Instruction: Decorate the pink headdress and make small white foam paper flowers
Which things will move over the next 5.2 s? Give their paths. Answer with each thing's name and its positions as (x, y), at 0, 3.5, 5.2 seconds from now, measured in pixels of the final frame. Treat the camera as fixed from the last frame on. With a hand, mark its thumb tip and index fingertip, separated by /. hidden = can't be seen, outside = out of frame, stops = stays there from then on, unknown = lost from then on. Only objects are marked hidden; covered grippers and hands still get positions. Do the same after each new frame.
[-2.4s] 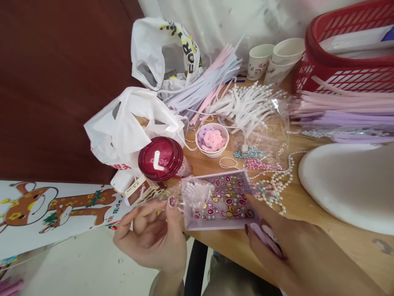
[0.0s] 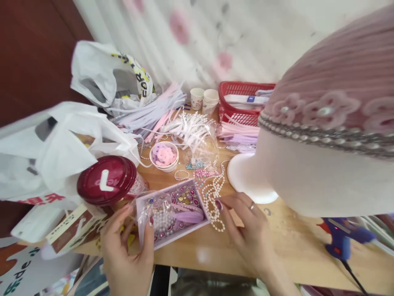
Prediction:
left hand: (150, 221)/(131, 208) (189, 100)/(190, 100) unknown

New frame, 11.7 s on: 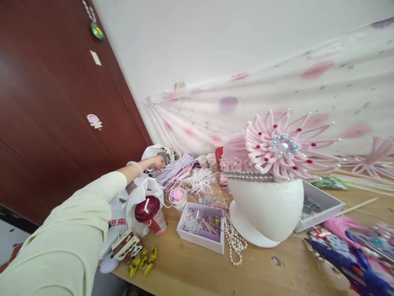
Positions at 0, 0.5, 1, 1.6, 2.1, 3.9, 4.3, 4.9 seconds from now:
white foam strip: hidden hidden (163, 157) (129, 115) outside outside outside (296, 291)
white foam strip: hidden hidden (164, 157) (133, 116) outside outside outside outside
left hand: (167, 170)/(165, 169) (166, 156)/(162, 156) (160, 154)/(154, 156) (75, 130)/(85, 142) outside unknown

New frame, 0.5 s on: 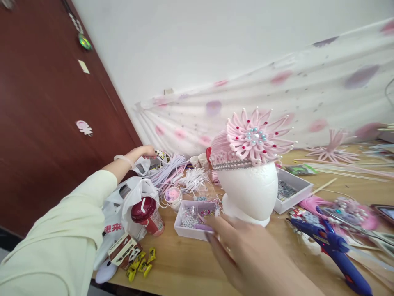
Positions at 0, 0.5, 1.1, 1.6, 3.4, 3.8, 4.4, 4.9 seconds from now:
white foam strip: hidden (157, 159) (125, 118) outside outside (302, 290) (279, 256) (292, 240)
white foam strip: hidden (157, 160) (127, 119) outside (297, 286) (255, 272) stops
left hand: (160, 158)/(155, 159) (153, 157)/(148, 158) (73, 133)/(81, 145) outside unknown

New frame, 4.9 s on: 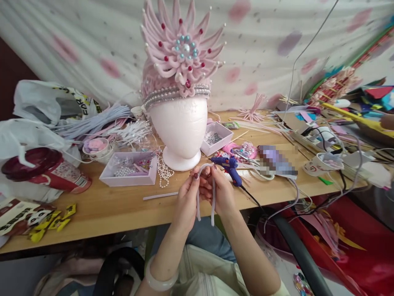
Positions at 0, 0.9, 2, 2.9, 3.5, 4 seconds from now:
white foam strip: (205, 166) (214, 185) (211, 188) (208, 186) (208, 196) (213, 201)
left hand: (204, 175)/(207, 183) (209, 214)/(212, 208) (208, 217)/(191, 207) (203, 215)/(205, 210) (209, 232)/(211, 226) (215, 238)/(216, 233)
right hand: (211, 164)/(207, 174) (220, 159)/(218, 162) (220, 163)/(215, 158) (215, 158)/(213, 155) (217, 166)/(212, 171) (215, 171)/(217, 167)

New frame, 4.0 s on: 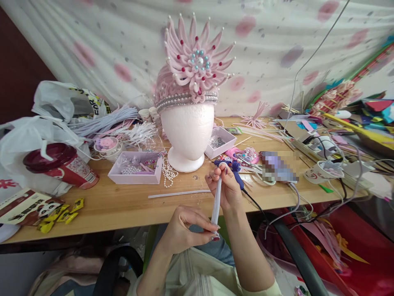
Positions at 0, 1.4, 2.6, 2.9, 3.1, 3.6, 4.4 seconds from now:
white foam strip: (217, 200) (203, 194) (205, 193) (202, 194) (199, 191) (199, 208) (202, 203)
left hand: (218, 235)/(219, 231) (225, 180)/(220, 179) (223, 180)/(222, 182) (216, 180)/(214, 184) (213, 180)/(211, 184) (213, 195)/(211, 198) (215, 192)/(213, 191)
right hand: (221, 171)/(222, 168) (221, 174)/(216, 167) (223, 173)/(214, 162) (217, 176)/(212, 174) (213, 176)/(209, 171) (213, 197)/(206, 192) (219, 176)/(205, 180)

